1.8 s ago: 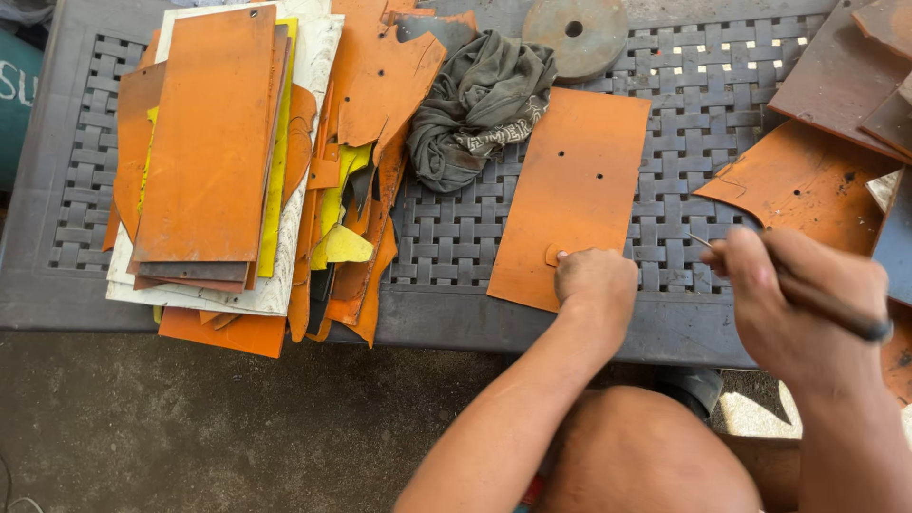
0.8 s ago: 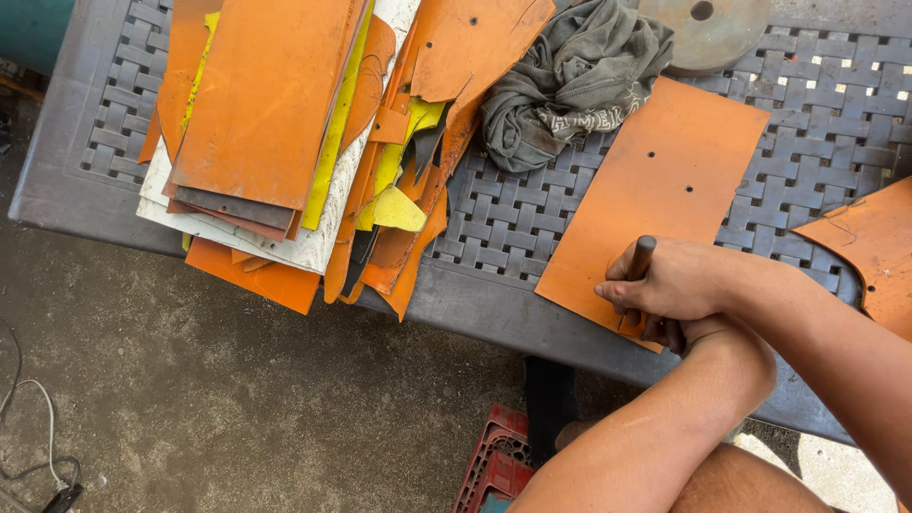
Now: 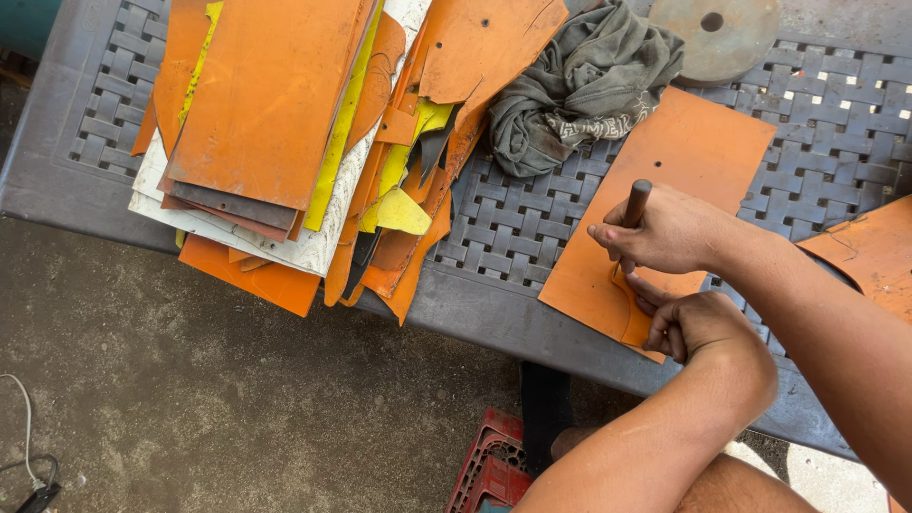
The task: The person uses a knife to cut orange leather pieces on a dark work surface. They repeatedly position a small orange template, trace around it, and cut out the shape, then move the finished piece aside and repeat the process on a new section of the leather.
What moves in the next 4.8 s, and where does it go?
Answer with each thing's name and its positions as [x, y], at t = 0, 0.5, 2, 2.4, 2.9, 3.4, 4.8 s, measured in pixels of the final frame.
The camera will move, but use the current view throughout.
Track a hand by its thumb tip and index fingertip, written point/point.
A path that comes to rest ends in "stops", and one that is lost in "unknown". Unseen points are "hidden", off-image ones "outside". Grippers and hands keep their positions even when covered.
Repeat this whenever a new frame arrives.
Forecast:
wooden-handled scribing knife: [630, 221] [616, 215] [786, 317] [785, 315] [808, 313] [813, 316] [805, 310]
orange rectangular sheet with two holes: [661, 214] [661, 215] [676, 214] [683, 215] [704, 212] [657, 247] [268, 57]
small curved orange template: [637, 309] [634, 308] [504, 233] [486, 229] stops
left hand: [686, 352]/[658, 331] [688, 359]/[662, 338] [551, 261]/[528, 223] [655, 309]/[556, 249] [607, 283]/[594, 258] [512, 313]/[523, 293] [339, 149]/[300, 75]
right hand: [587, 229]/[624, 258] [576, 224]/[613, 251] [756, 292]/[766, 286] [755, 287]/[765, 282] [789, 278]/[788, 273] [790, 282]/[790, 279] [782, 278]/[786, 276]

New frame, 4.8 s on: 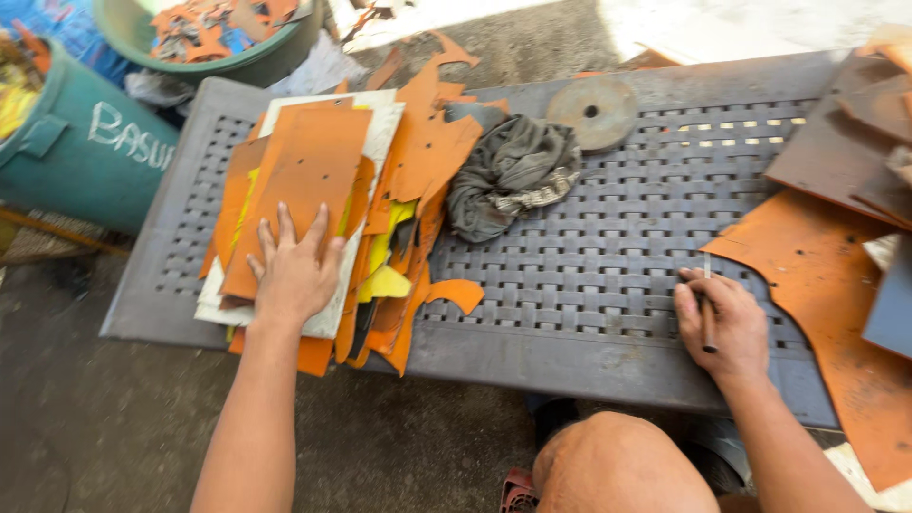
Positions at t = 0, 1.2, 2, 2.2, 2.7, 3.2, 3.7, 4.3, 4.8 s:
wooden-handled scribing knife: [708, 312] hidden [639, 277] [651, 293] [644, 281] [619, 293] [688, 306] [629, 223] [669, 373]
small curved orange template: [456, 292] [460, 294] [471, 292] [474, 290] [488, 297] [490, 296] [480, 299] [547, 416] [506, 298]
dark gray-brown rectangular sheet: hidden [801, 170] [658, 305] [674, 309] [677, 329] [681, 323] [634, 315] [601, 317] [583, 340]
left hand: [345, 250]/[319, 209] [473, 320]/[448, 277] [461, 324]/[473, 274] [465, 331]/[485, 282] [485, 314]/[480, 288] [490, 315]/[477, 286] [482, 318]/[456, 284] [532, 418]/[549, 409] [493, 301]/[482, 285]
right hand: [681, 290]/[687, 289] outside [617, 275]/[627, 243] [624, 296]/[629, 261] [615, 274]/[641, 238] [598, 286]/[621, 254] [635, 321]/[683, 293] [597, 235]/[639, 236] [655, 361]/[686, 382]

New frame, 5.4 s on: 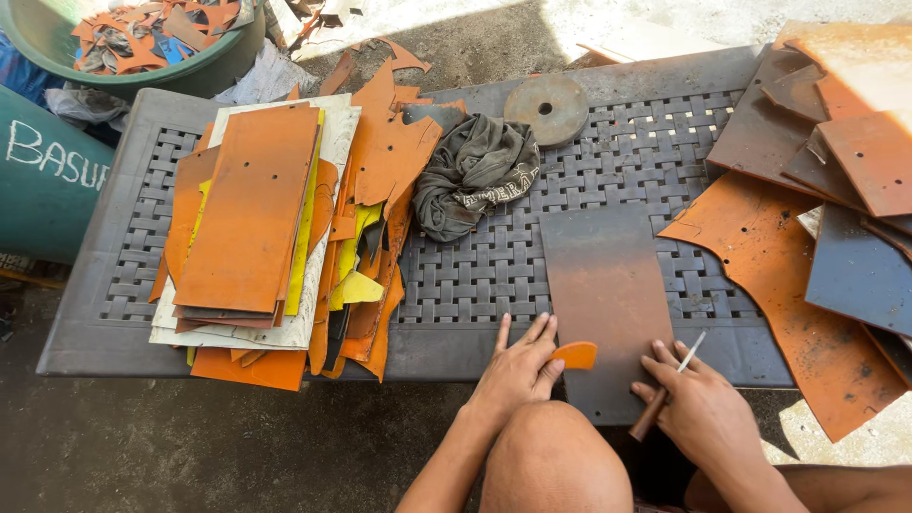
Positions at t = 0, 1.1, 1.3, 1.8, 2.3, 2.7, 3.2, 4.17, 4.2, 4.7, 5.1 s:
wooden-handled scribing knife: [663, 393] [602, 280] stops
small curved orange template: [573, 356] [570, 252] stops
dark gray-brown rectangular sheet: [608, 306] [624, 324] [616, 326] stops
left hand: [560, 357]/[554, 326] [561, 279]/[560, 245] [561, 270]/[560, 241] [561, 271]/[561, 244] [554, 269]/[561, 243] [550, 268]/[561, 240] [542, 271]/[560, 241] stops
right hand: [636, 390]/[649, 359] [575, 291]/[578, 253] stops

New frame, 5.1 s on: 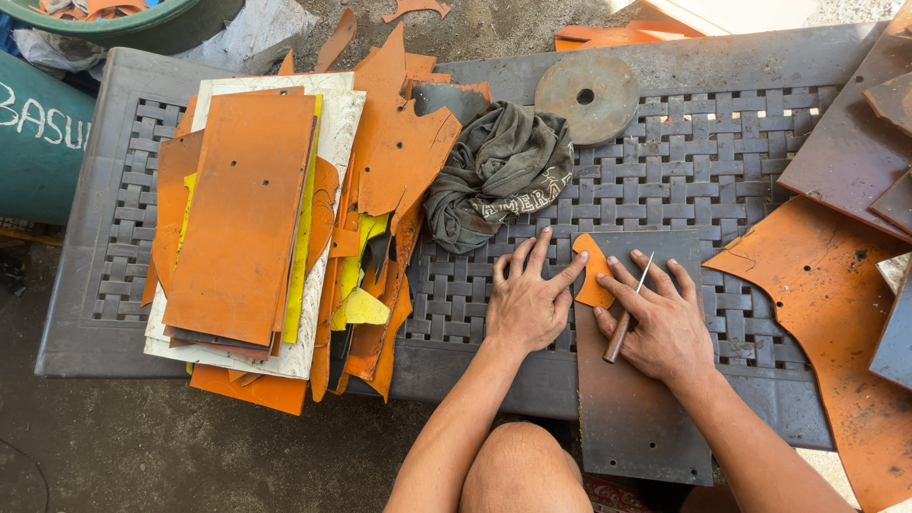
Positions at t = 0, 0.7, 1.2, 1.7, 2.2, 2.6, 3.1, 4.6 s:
wooden-handled scribing knife: [626, 313] [624, 319] [657, 232] [643, 237] [645, 330] [685, 346] [633, 351] [590, 238]
small curved orange template: [593, 271] [594, 268] [599, 272] [596, 273] [598, 271] [600, 272] [604, 296] [598, 284]
left hand: [563, 291]/[586, 258] [591, 300]/[587, 260] [594, 288]/[581, 259] [576, 290]/[577, 275] [576, 292]/[576, 266] [593, 299]/[579, 277] [584, 302]/[584, 287] [653, 305]/[641, 301]
right hand: [596, 316]/[601, 279] [601, 319]/[604, 285] [635, 219]/[615, 234] [619, 221]/[602, 237] [619, 298]/[632, 312] [660, 318]/[633, 319] [604, 322]/[596, 322] [562, 254]/[579, 274]

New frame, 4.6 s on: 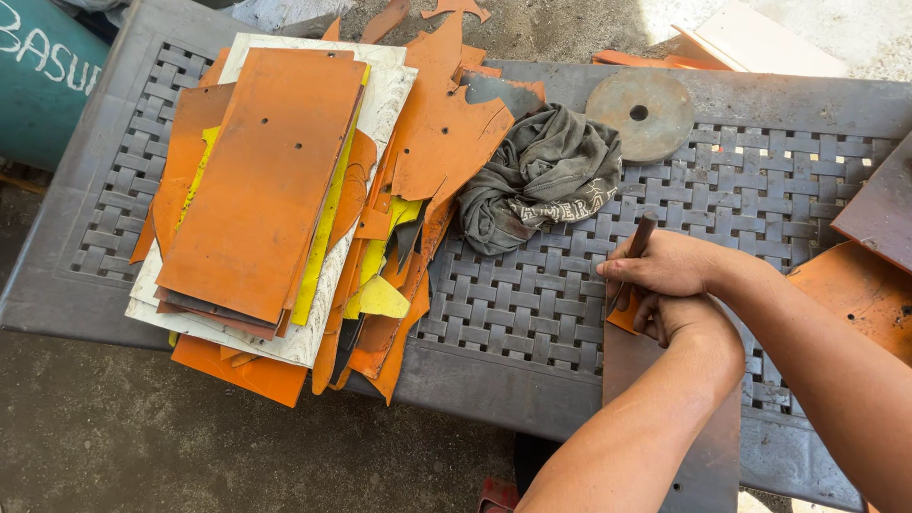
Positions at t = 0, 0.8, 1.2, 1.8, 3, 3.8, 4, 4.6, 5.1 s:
wooden-handled scribing knife: [633, 256] [596, 271] [635, 197] [626, 199] [639, 194] [622, 199] [625, 197] [792, 377] [728, 379]
small curved orange template: [626, 306] [630, 311] [631, 292] [634, 295] [625, 295] [624, 302] [624, 302] [632, 333] [646, 381]
dark gray-brown rectangular sheet: [673, 399] [673, 399] [673, 399] [673, 399] [673, 399] [673, 399] [673, 399] [673, 399] [690, 373]
left hand: [684, 337]/[669, 330] [674, 332]/[660, 330] [672, 333]/[656, 327] [672, 333]/[660, 329] [666, 340]/[648, 329] [674, 349]/[662, 339] [673, 352]/[666, 344] [628, 394]/[621, 369] [624, 376]/[620, 359]
right hand: [600, 269]/[612, 293] [577, 272]/[601, 268] [602, 209]/[617, 238] [596, 213]/[616, 244] [605, 203]/[620, 234] [595, 211]/[610, 236] [596, 208]/[610, 232] [758, 328]/[748, 325] [709, 338]/[705, 318]

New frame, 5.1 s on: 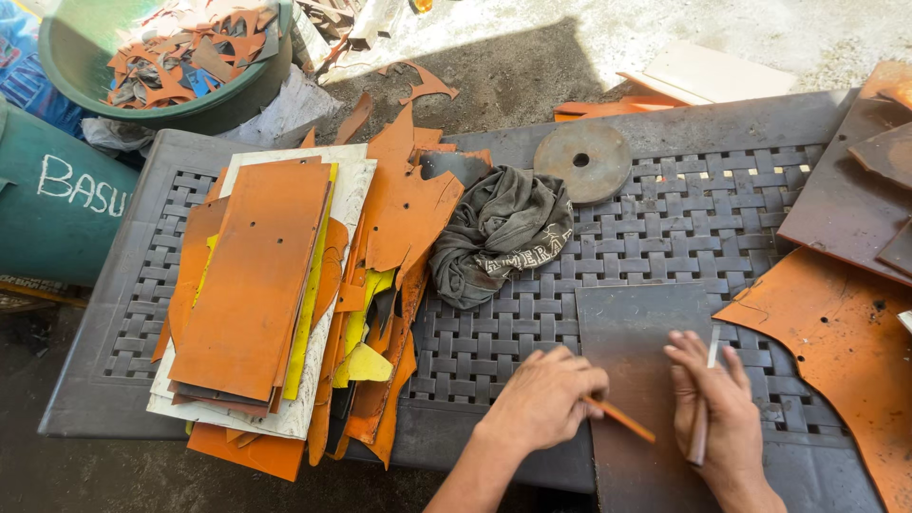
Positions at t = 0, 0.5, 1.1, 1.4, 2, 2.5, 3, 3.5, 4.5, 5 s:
wooden-handled scribing knife: [703, 406] [604, 365] [620, 399] [630, 389] [705, 402] [680, 380] stops
small curved orange template: [621, 419] [626, 474] [626, 464] [623, 459] [623, 351] [634, 326] [629, 322] stops
dark gray-brown rectangular sheet: [656, 406] [648, 396] [646, 410] [645, 416] [670, 418] [662, 416] [654, 411] stops
left hand: [600, 417]/[594, 400] [601, 465]/[605, 440] [598, 462]/[598, 445] [597, 459]/[596, 440] [600, 363]/[606, 338] [630, 349]/[621, 312] [626, 352]/[619, 318] [623, 351]/[615, 316] [592, 350]/[611, 314] [592, 350]/[612, 314]
right hand: [678, 367]/[669, 348] [583, 350]/[553, 312] [606, 391]/[574, 353] [611, 376]/[589, 336] [666, 398]/[647, 349] [636, 377]/[644, 330] [631, 372]/[634, 329] [628, 372]/[631, 329] [631, 374]/[631, 336] [629, 379]/[631, 338]

